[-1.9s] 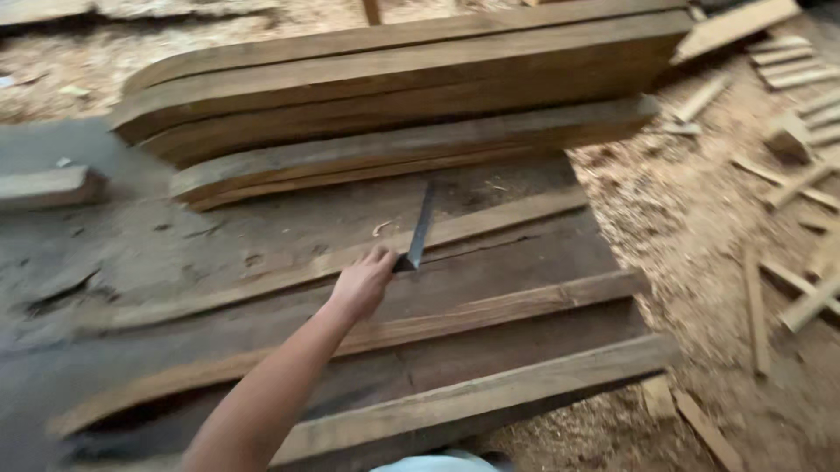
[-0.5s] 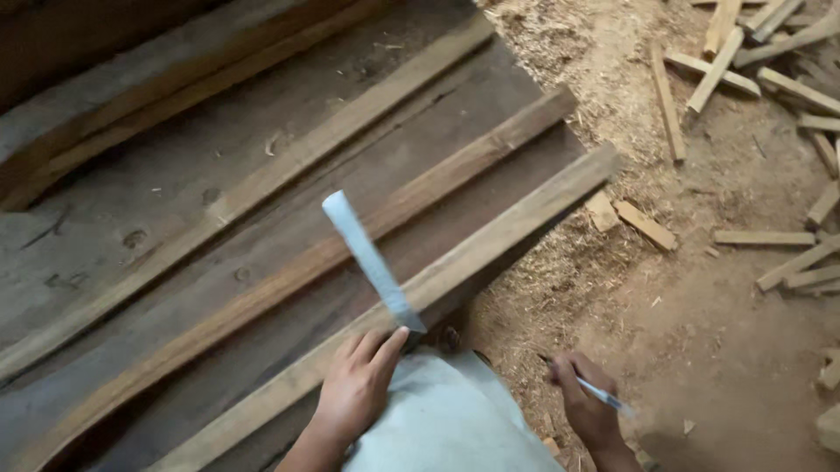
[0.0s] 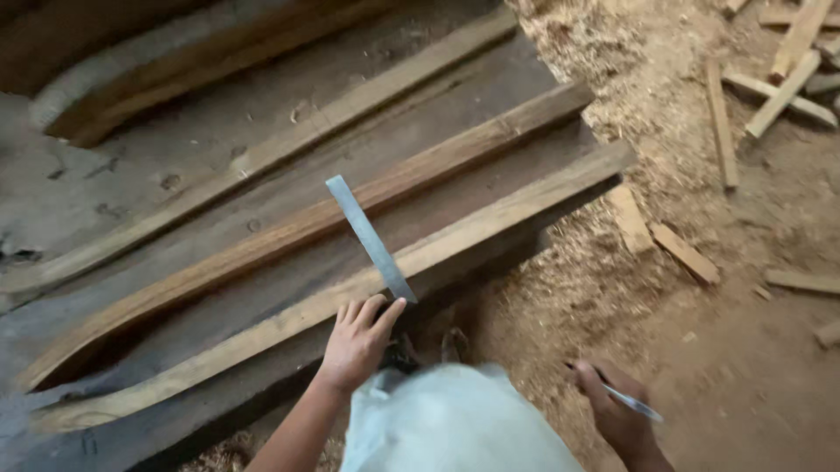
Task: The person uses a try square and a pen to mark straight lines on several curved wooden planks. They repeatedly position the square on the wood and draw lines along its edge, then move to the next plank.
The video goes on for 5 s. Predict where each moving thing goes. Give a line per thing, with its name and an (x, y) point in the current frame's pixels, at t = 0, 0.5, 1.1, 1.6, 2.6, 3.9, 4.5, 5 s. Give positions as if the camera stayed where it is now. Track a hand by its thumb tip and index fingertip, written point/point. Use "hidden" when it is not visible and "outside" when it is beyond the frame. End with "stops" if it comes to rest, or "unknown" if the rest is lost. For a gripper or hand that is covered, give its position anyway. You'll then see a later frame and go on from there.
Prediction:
metal try square: (378, 256) (386, 242) (387, 244) (386, 242) (384, 245) (389, 249) (435, 229) (419, 223)
light blue ballpoint pen: (619, 396) (626, 397) (635, 393) (632, 388) (497, 315) (523, 324) (564, 361) (565, 360)
left hand: (384, 329)/(400, 300) (374, 319)/(403, 285) (370, 316)/(397, 279) (369, 318)/(398, 281) (375, 322)/(398, 283) (378, 318)/(401, 287) (423, 300)/(445, 271) (422, 297)/(437, 263)
right hand: (584, 368)/(579, 371) (595, 373)/(588, 376) (598, 366)/(592, 373) (597, 366)/(589, 367) (476, 309)/(459, 300) (503, 321)/(494, 320) (548, 359)/(540, 351) (551, 359)/(542, 350)

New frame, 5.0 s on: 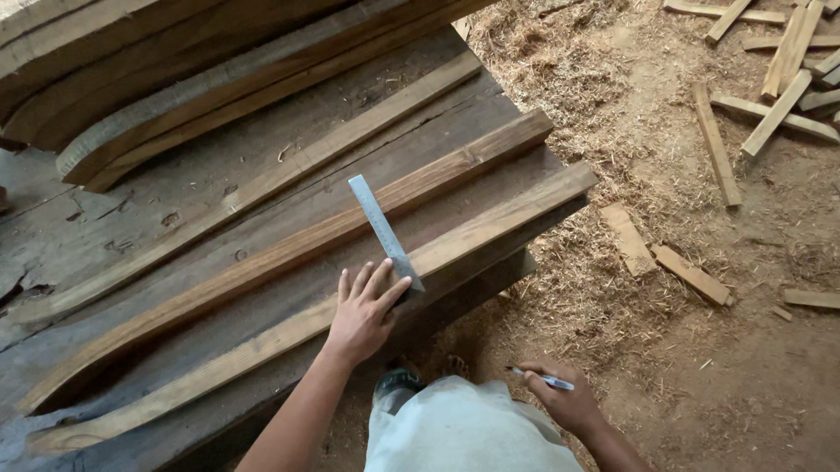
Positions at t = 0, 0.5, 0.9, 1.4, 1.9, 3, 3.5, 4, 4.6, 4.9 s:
metal try square: (390, 243) (392, 243) (392, 243) (396, 243) (396, 242) (390, 244) (389, 247) (391, 250) (387, 280) (343, 242)
light blue ballpoint pen: (543, 379) (542, 379) (543, 382) (546, 389) (548, 386) (463, 305) (453, 289) (468, 305) (525, 366) (549, 330)
left hand: (394, 315)/(406, 281) (397, 314)/(408, 281) (397, 316)/(407, 283) (401, 315)/(410, 282) (399, 315)/(411, 281) (390, 319)/(408, 287) (388, 321)/(408, 287) (390, 327)/(410, 291) (370, 303)/(373, 272) (288, 233)/(293, 226)
right hand: (528, 378)/(521, 369) (526, 376)/(519, 368) (526, 378)/(520, 369) (530, 388)/(524, 379) (532, 384)/(525, 376) (451, 302)/(448, 296) (436, 285)/(434, 284) (452, 306)/(451, 303) (520, 337)/(520, 331) (539, 307)/(543, 304)

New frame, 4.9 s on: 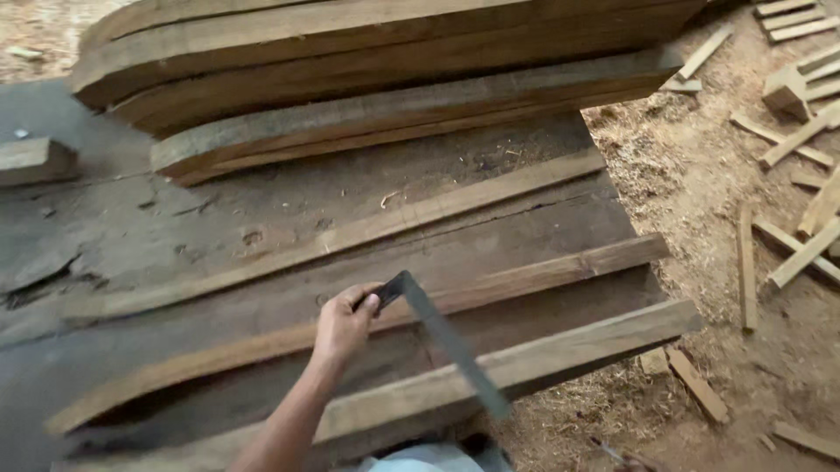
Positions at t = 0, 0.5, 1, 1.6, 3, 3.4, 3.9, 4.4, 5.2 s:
metal try square: (436, 321) (431, 328) (423, 323) (421, 321) (421, 324) (421, 322) (423, 322) (448, 320) (473, 316)
light blue ballpoint pen: (610, 452) (606, 426) (564, 414) (510, 346) (459, 337) (472, 345) (454, 342) (529, 367) (556, 349)
left hand: (378, 295)/(382, 284) (397, 306)/(402, 292) (390, 325)/(394, 304) (389, 323)/(390, 296) (390, 329)/(388, 299) (389, 326)/(390, 295) (393, 325)/(391, 297) (416, 316)/(413, 291) (439, 307)/(433, 285)
right hand: (606, 424)/(607, 419) (592, 409)/(595, 406) (581, 438)/(567, 411) (502, 344)/(497, 332) (446, 335)/(440, 317) (449, 340)/(445, 334) (447, 342)/(443, 331) (514, 359)/(507, 355) (533, 338)/(525, 330)

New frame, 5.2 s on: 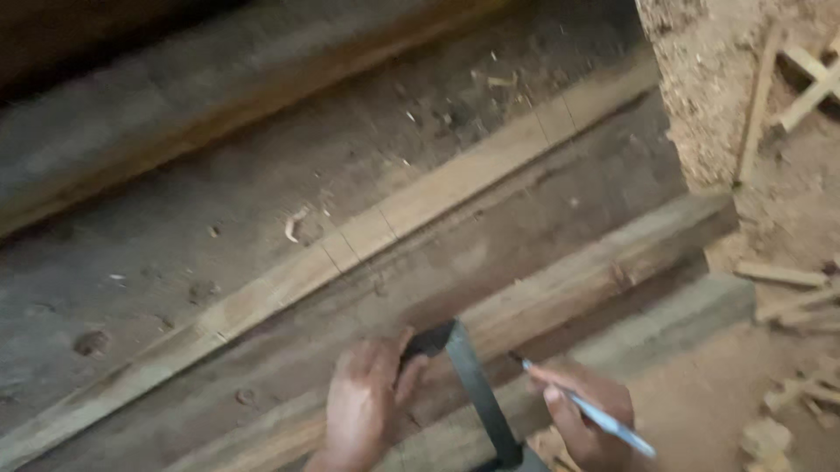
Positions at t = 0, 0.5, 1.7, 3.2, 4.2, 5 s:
metal try square: (472, 376) (476, 365) (469, 360) (470, 367) outside outside
light blue ballpoint pen: (588, 409) (605, 407) (585, 387) (531, 320) outside outside
pale curved wooden plank: (433, 448) (433, 448) (433, 448) (433, 448) outside outside
left hand: (421, 363)/(406, 330) (420, 347)/(402, 318) (420, 355)/(406, 315) (420, 356)/(403, 323) outside outside
right hand: (553, 389)/(539, 371) (572, 385)/(558, 366) (553, 366)/(541, 345) (496, 314)/(484, 305) outside outside

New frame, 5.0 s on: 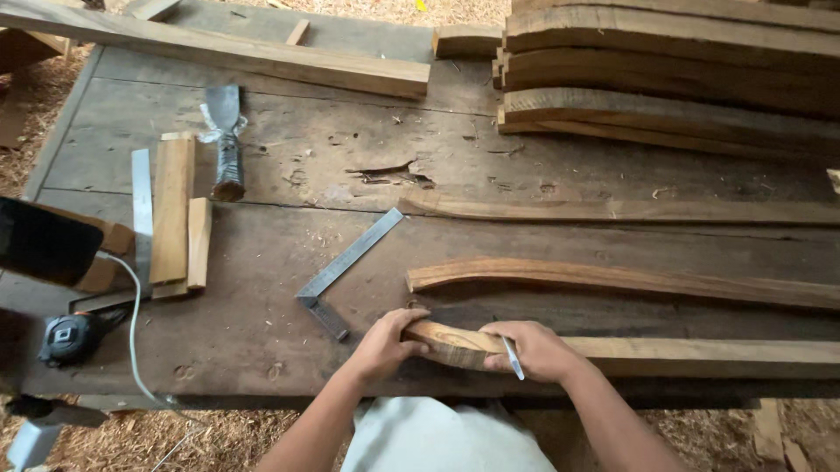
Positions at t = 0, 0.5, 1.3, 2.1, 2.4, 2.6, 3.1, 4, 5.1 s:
light blue ballpoint pen: (512, 357) (509, 349) (514, 338) (509, 338) (509, 339) (511, 343) (523, 372) (500, 373) (487, 368)
pale curved wooden plank: (702, 355) (687, 356) (677, 351) (678, 347) (678, 349) (678, 352) (666, 350) (662, 366) (638, 360)
left hand: (423, 353)/(424, 313) (427, 356)/(433, 321) (428, 352)/(435, 321) (429, 353)/(437, 322) (429, 353)/(438, 322) (429, 354)/(437, 323) (422, 353)/(435, 330) (422, 368)/(434, 327) (427, 370)/(434, 329)
right hand: (487, 368)/(486, 335) (479, 341)/(465, 331) (473, 341)/(469, 346) (471, 341)/(468, 344) (471, 341)/(467, 346) (472, 344)/(467, 349) (484, 355)/(484, 347) (477, 356)/(482, 355) (456, 357)/(465, 345)

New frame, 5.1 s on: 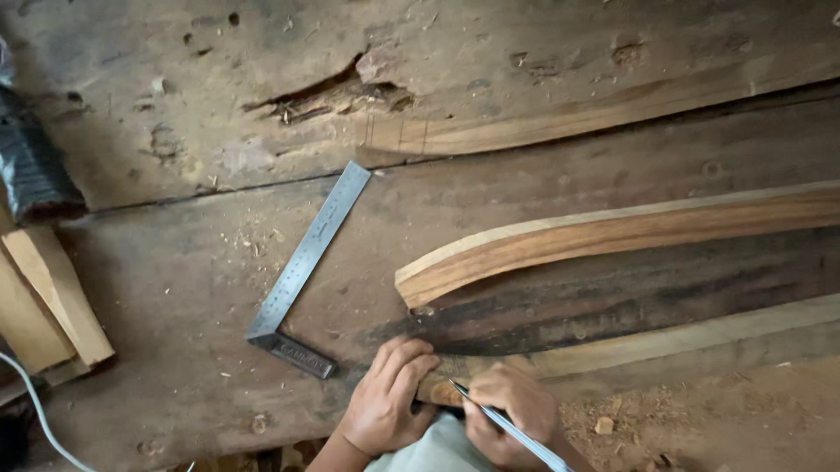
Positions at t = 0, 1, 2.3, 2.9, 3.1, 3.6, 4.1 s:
light blue ballpoint pen: (514, 431) (506, 437) (528, 397) (512, 380) stops
pale curved wooden plank: (722, 336) (710, 343) (729, 430) (736, 424) stops
left hand: (433, 405)/(433, 360) (434, 398)/(433, 356) (427, 379)/(426, 341) (429, 372)/(425, 340) (428, 374)/(425, 342) (431, 373)/(425, 332) (432, 373)/(428, 335)
right hand: (470, 400)/(480, 395) (455, 390)/(461, 390) (465, 386)/(473, 383) (452, 381)/(462, 375) stops

